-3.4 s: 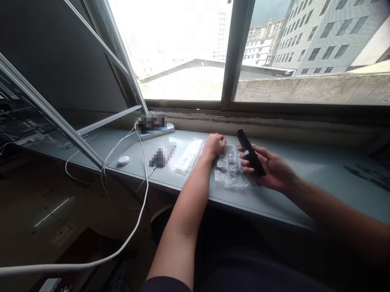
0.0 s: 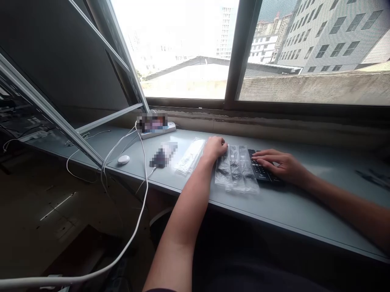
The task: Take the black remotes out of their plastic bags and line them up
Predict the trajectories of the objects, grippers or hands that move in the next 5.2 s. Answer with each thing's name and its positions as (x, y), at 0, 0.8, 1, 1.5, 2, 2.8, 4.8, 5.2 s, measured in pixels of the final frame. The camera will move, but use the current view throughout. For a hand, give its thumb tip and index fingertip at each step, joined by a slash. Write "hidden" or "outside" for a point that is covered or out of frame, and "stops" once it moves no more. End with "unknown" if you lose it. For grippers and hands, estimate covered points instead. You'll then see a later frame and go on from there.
black remote control: (223, 165) (221, 164) (220, 158) (248, 153) (260, 158) (259, 161) (257, 165) (259, 169)
clear plastic bag: (222, 167) (220, 166) (219, 161) (250, 157) (261, 160) (260, 162) (250, 155) (251, 152)
left hand: (225, 144)/(225, 145) (225, 147)/(221, 137) (229, 140)/(222, 134) (243, 127)/(239, 130) (251, 132)/(251, 139) (249, 134)/(247, 145) (253, 134)/(246, 146) (256, 139)/(247, 150)
right hand: (259, 161)/(252, 162) (262, 159)/(253, 160) (263, 158)/(254, 159) (265, 146)/(250, 155) (256, 162)/(253, 164) (254, 164)/(251, 170) (252, 168)/(245, 168) (253, 167)/(246, 171)

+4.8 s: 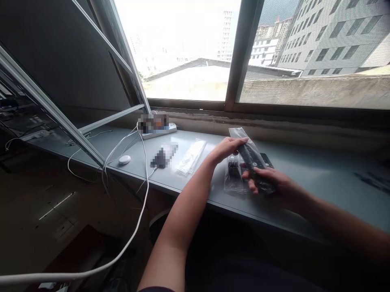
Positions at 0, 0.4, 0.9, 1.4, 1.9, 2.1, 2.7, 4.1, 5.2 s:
black remote control: (257, 166) (259, 170) (263, 173) (263, 173) (261, 169) (263, 171) (264, 174) (270, 169) (274, 170)
clear plastic bag: (250, 157) (252, 154) (252, 155) (252, 154) (250, 151) (250, 153) (249, 153) (232, 137) (222, 134)
left hand: (253, 135)/(247, 147) (256, 140)/(248, 152) (258, 144)/(250, 155) (257, 142)/(250, 154) (255, 138)/(249, 151) (258, 144)/(250, 154) (259, 147)/(252, 157) (223, 126)/(226, 130) (222, 131)/(224, 123)
right hand: (252, 169)/(245, 169) (253, 168)/(246, 172) (254, 168)/(247, 174) (254, 168)/(248, 172) (254, 167)/(250, 174) (253, 167)/(249, 176) (252, 168)/(248, 178) (260, 161)/(252, 154) (263, 161)/(255, 153)

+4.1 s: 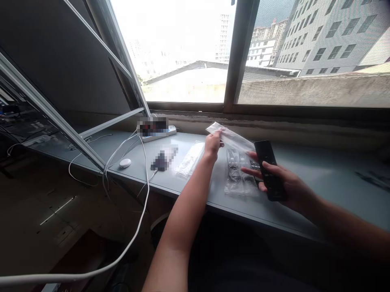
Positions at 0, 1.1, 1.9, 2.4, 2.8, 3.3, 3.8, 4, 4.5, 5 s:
clear plastic bag: (232, 139) (222, 136) (235, 135) (221, 132) (227, 143) (231, 148) (234, 151) (228, 151) (222, 146) (195, 154)
left hand: (222, 128)/(226, 131) (222, 133)/(223, 125) (225, 123)/(237, 129) (225, 137)/(224, 128) (225, 128)/(228, 122) (233, 132)/(238, 129) (229, 139)/(231, 136) (225, 139)/(229, 138) (221, 136)/(221, 135) (192, 143)/(191, 139)

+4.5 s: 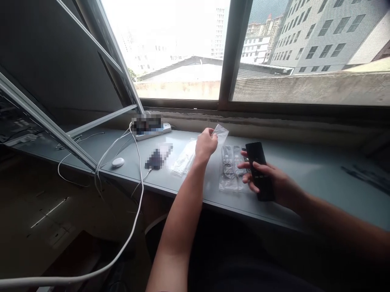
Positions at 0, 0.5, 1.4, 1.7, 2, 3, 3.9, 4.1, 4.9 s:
black remote control: (260, 171) (260, 171) (264, 168) (262, 164) (260, 161) (261, 165) (261, 165) (259, 163) (257, 159)
clear plastic bag: (216, 144) (189, 153) (187, 156) stops
left hand: (215, 134)/(216, 132) (186, 141)/(185, 137) (274, 142)/(273, 142) (238, 129)/(241, 138) (234, 133)/(233, 143) stops
right hand: (251, 163)/(242, 154) (252, 163)/(243, 152) (264, 149)/(251, 161) (261, 154)/(250, 153) (259, 157)/(251, 155) (260, 158)/(249, 154) (258, 157)/(249, 154) (258, 156)/(250, 154) (253, 164)/(251, 156)

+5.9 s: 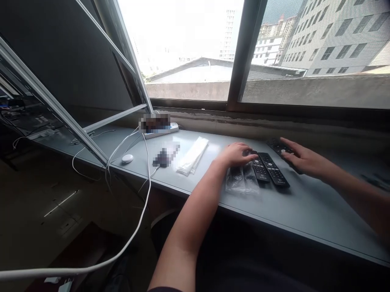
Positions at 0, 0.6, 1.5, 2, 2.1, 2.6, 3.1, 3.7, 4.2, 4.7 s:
black remote control: (273, 170) (273, 170) (268, 169) (264, 170) (263, 170) (263, 170) stops
black remote control: (259, 168) (259, 168) (255, 166) (251, 167) stops
black remote control: (288, 156) (286, 169) (280, 169) (277, 169) (277, 170) (276, 171) (275, 170) stops
black remote control: (248, 170) (248, 170) (245, 168) (241, 168) (240, 168) (238, 168) (237, 167) (237, 167) (237, 163) (238, 158)
clear plastic bag: (249, 173) (249, 173) (246, 171) (241, 171) (240, 171) (239, 171) (238, 171) (238, 170) (237, 165) (239, 160)
black remote in plastic bag: (235, 171) (235, 171) (232, 170) (229, 170) (229, 170) (228, 170) (227, 169) stops
left hand: (258, 156)/(253, 151) (254, 159)/(252, 152) (249, 157)/(251, 152) (246, 156)/(248, 152) (247, 155)/(248, 152) (248, 155)/(246, 151) (245, 152)/(244, 143) (239, 149)/(241, 150) (239, 143)/(241, 144) (243, 133)/(243, 136)
right hand: (281, 150)/(280, 139) (276, 159)/(271, 155) (260, 174)/(250, 159) (255, 171)/(247, 159) (257, 170)/(247, 160) (251, 189)/(244, 163) (249, 183)/(242, 164) (249, 182)/(243, 165) (250, 183)/(244, 165) (251, 186)/(245, 161)

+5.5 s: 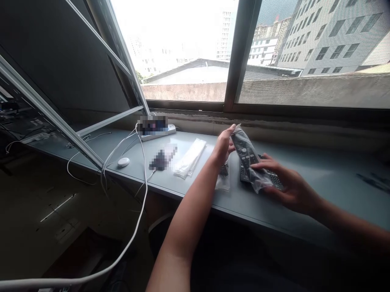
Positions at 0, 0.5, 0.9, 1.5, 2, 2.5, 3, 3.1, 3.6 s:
black remote control: (249, 157) (255, 152) (257, 157) (264, 164) (265, 166) (266, 164) (270, 170) (270, 170) (277, 173)
clear plastic bag: (250, 159) (258, 155) (259, 158) (262, 163) (260, 159) (251, 148) (252, 151) (251, 150) (234, 137)
left hand: (236, 123)/(241, 128) (237, 122)/(251, 132) (241, 129)/(249, 131) (250, 130)/(262, 142) (255, 134)/(262, 146) (249, 128)/(255, 137) (256, 134)/(262, 146) (255, 133)/(260, 146) (233, 124)/(242, 127)
right hand: (260, 184)/(252, 169) (272, 173)/(261, 160) (285, 155)/(258, 151) (263, 167)/(257, 167) (263, 167)/(257, 172) (262, 165)/(256, 170) (261, 165)/(256, 171) (262, 164)/(257, 171) (265, 163)/(258, 166)

